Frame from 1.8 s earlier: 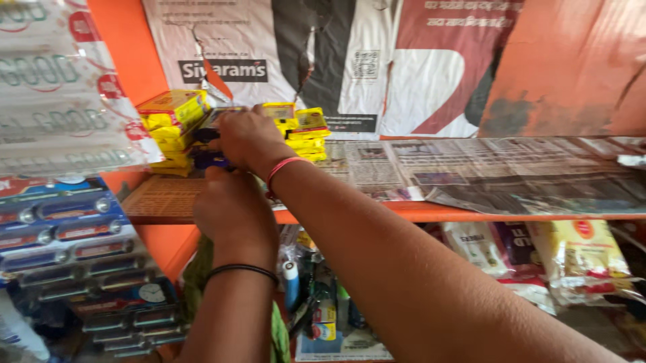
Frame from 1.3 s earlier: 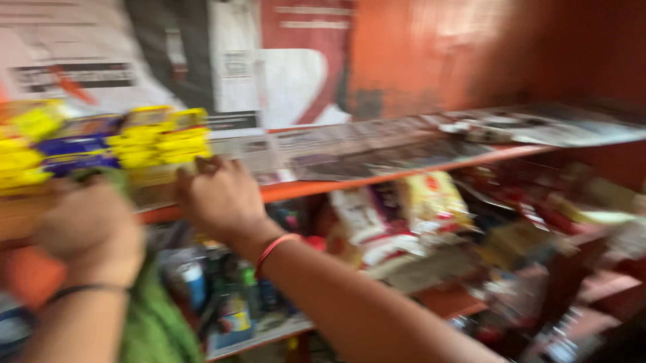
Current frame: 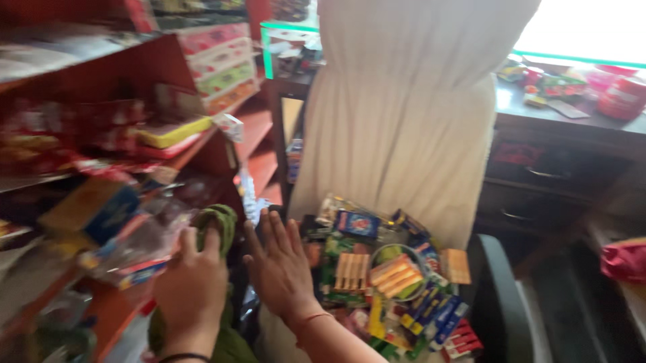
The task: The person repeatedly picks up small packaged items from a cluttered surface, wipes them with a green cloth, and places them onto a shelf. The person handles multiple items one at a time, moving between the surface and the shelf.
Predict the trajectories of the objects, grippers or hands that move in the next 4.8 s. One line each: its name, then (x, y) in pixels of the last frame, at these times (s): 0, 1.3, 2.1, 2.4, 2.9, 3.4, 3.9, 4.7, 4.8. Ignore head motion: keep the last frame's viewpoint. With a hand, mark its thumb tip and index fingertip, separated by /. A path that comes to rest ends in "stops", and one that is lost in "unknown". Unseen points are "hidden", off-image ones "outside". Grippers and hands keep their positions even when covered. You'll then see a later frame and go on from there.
green cloth: (214, 272) (352, 197) (349, 202) (348, 203) (360, 223) (320, 276) (397, 217) (351, 202) (394, 188)
blue Rin soap bar: (357, 224) (366, 218) (359, 213) (356, 211) (360, 233) (369, 287) (381, 254) (399, 205) (395, 211)
left hand: (214, 255)/(209, 232) (361, 208)/(358, 185) (354, 218)/(351, 194) (357, 213)/(346, 189) (378, 197)/(368, 196) (327, 190)/(318, 202) (414, 195)/(378, 169) (344, 125)/(336, 119) (396, 154)/(389, 141)
right hand: (247, 257)/(249, 221) (361, 227)/(357, 207) (360, 212)/(360, 208) (347, 221)/(355, 213) (384, 210)/(343, 210) (361, 231)/(335, 248) (410, 202)/(378, 195) (400, 190)/(379, 192) (389, 203)/(366, 201)

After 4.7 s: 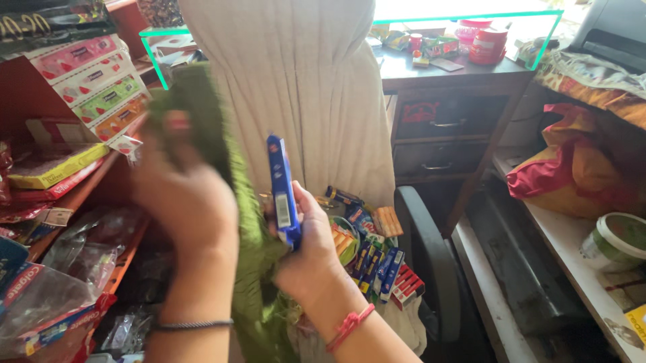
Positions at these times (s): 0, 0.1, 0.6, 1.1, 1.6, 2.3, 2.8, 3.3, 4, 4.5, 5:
green cloth: (232, 202) (276, 174) (315, 193) (280, 247) (291, 242) (284, 225) (325, 163) (312, 190) (261, 241) (248, 265) (257, 265)
blue Rin soap bar: (284, 192) (289, 198) (291, 217) (293, 237) (306, 197) (304, 193) (346, 129) (316, 143) (277, 163) (240, 177) (239, 172)
left hand: (190, 118)/(189, 114) (264, 139)/(260, 126) (319, 194)/(302, 194) (287, 165)/(276, 166) (292, 167)/(279, 183) (290, 151)/(268, 159) (352, 176)/(322, 155) (350, 184)/(300, 135) (261, 151)/(243, 146) (169, 144)/(185, 155) (208, 152)/(213, 159)
right hand: (293, 174)/(269, 183) (290, 190)/(265, 195) (328, 184)/(289, 190) (308, 184)/(258, 201) (316, 162)/(267, 171) (309, 160)/(270, 159) (352, 157)/(304, 141) (329, 161)/(274, 150) (314, 149)/(290, 156) (264, 156)/(269, 197) (281, 149)/(247, 195)

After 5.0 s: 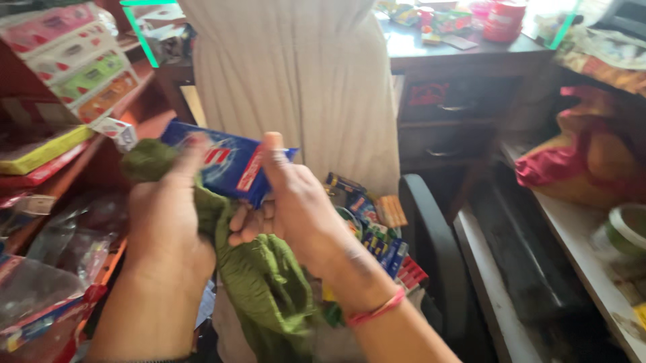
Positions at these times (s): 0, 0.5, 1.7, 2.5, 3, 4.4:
green cloth: (247, 262) (166, 301) hidden hidden hidden hidden
blue Rin soap bar: (226, 161) (125, 199) hidden hidden hidden hidden
left hand: (193, 139)/(199, 146) (37, 144)/(75, 143) unknown
right hand: (272, 137)/(235, 187) (129, 261)/(133, 131) unknown

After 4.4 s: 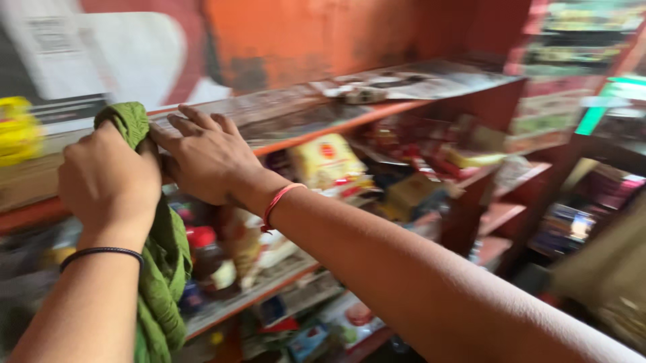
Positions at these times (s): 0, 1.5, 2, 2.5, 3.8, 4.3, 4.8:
green cloth: (156, 247) (626, 359) (617, 357) outside outside outside outside
left hand: (147, 139)/(123, 143) outside outside outside outside outside outside
right hand: (165, 165)/(152, 124) outside outside outside outside outside outside

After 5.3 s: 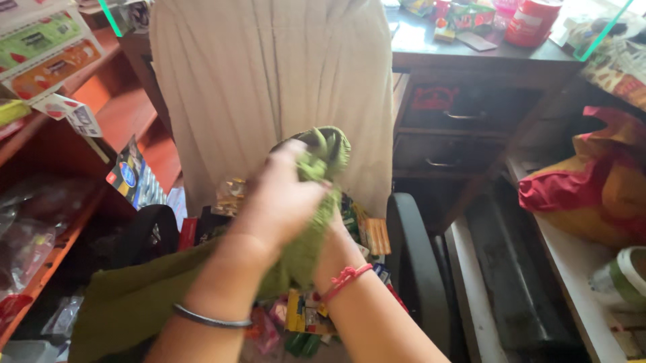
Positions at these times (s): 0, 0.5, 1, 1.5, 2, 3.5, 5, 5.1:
green cloth: (283, 237) (223, 215) (235, 211) (223, 259) (213, 254) hidden hidden hidden
blue Rin soap bar: (275, 166) (263, 164) (297, 179) (242, 182) (221, 171) hidden hidden hidden
left hand: (326, 186)/(309, 155) (177, 86)/(166, 106) (255, 154)/(196, 127) (167, 153)/(190, 158) (140, 146)/(178, 134) unknown
right hand: (312, 156)/(284, 154) (274, 159)/(268, 160) (280, 154)/(242, 156) (253, 172)/(241, 176) (228, 164)/(250, 134) unknown

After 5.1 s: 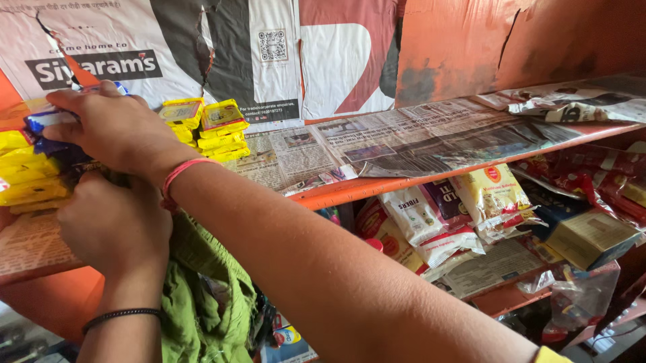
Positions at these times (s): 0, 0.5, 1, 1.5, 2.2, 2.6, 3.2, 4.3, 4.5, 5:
green cloth: (207, 292) (183, 284) (302, 247) (565, 304) outside outside outside outside outside outside
blue Rin soap bar: (93, 99) (78, 101) hidden hidden hidden hidden hidden hidden hidden hidden
left hand: (140, 160)/(120, 195) (150, 167)/(111, 179) (300, 155)/(268, 144) (598, 202)/(581, 190) outside outside outside outside unknown
right hand: (48, 131)/(52, 93) (119, 138)/(126, 85) (338, 155)/(332, 114) (628, 236)/(634, 181) outside outside outside outside unknown

